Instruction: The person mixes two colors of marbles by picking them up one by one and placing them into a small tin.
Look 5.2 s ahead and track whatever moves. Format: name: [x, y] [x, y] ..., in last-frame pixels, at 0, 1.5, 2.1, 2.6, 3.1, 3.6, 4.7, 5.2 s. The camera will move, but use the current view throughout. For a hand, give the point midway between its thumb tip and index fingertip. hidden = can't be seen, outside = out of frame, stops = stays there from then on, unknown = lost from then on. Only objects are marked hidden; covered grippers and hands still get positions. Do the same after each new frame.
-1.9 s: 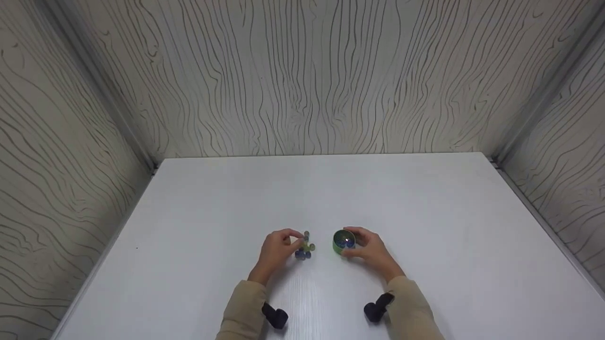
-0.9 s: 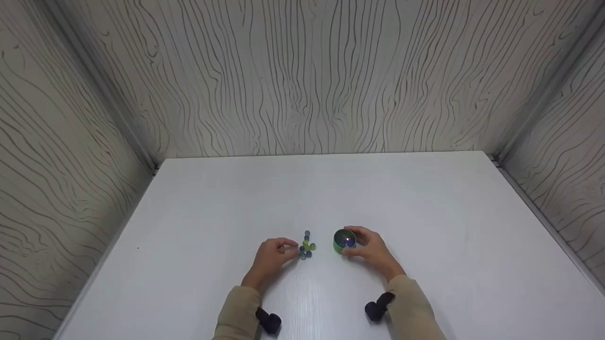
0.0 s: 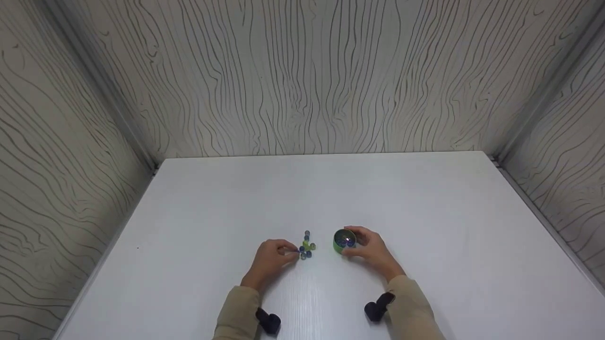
dark blue marble: [297, 251] [299, 249] [306, 246] [313, 244] [315, 242] [320, 241] [331, 239] [334, 239]
left hand: [304, 260] [305, 257] [311, 254] [320, 253] [324, 251] [329, 249] [339, 247] [342, 247]

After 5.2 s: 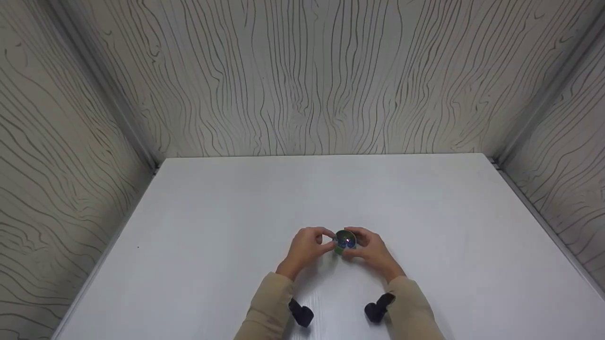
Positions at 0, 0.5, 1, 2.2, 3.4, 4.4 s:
left hand: [342, 248] [345, 249] [346, 248] [346, 251] [335, 247] [322, 243]

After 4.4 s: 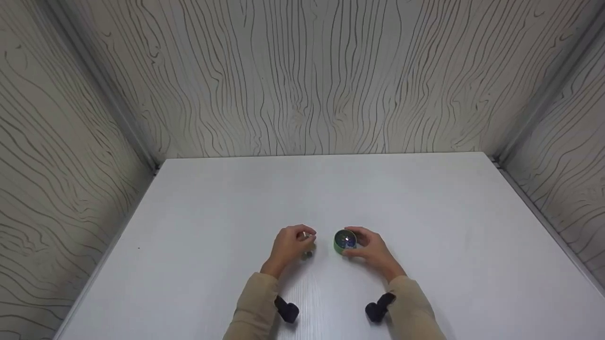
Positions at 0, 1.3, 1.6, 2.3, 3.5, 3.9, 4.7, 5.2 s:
left hand: [322, 243] [314, 239] [315, 240] [315, 241] [313, 239] [312, 238] [310, 235] [310, 233]

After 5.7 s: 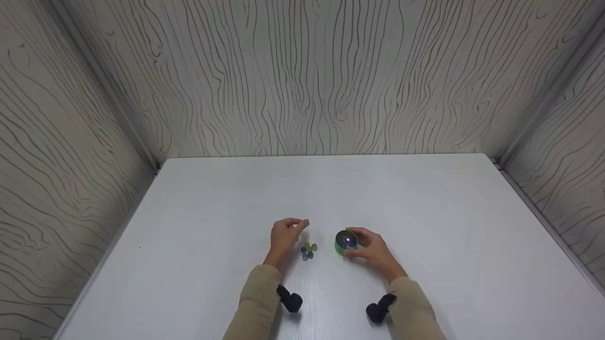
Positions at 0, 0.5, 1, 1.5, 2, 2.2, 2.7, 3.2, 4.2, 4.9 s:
clear grayish marble: [306, 222] [314, 222] [318, 222] [325, 223] [334, 227] [338, 229] [344, 234] [347, 238] hidden hidden
left hand: [314, 231] [321, 230] [326, 230] [333, 231] [342, 235] [346, 237] [352, 242] [356, 245] [346, 243] [337, 240]

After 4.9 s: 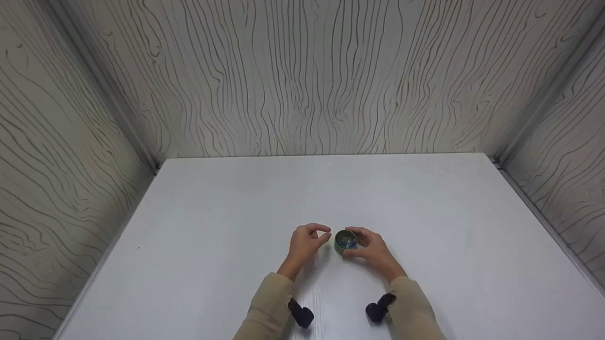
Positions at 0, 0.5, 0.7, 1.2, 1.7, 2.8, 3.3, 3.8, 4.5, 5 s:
left hand: [337, 240] [330, 239] [328, 239] [320, 237] [313, 237] [302, 240] [305, 244] stops

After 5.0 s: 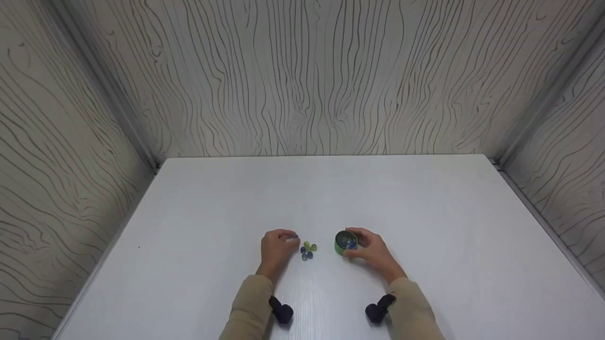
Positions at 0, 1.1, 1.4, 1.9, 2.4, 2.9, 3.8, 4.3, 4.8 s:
clear marble with blue swirl: [296, 237] [303, 236] [307, 235] [312, 235] [317, 236] [321, 237] [330, 239] [335, 240] [338, 240]
left hand: [305, 245] [312, 242] [317, 242] [321, 243] [327, 245] [331, 246] [339, 247] [343, 249] [345, 250]

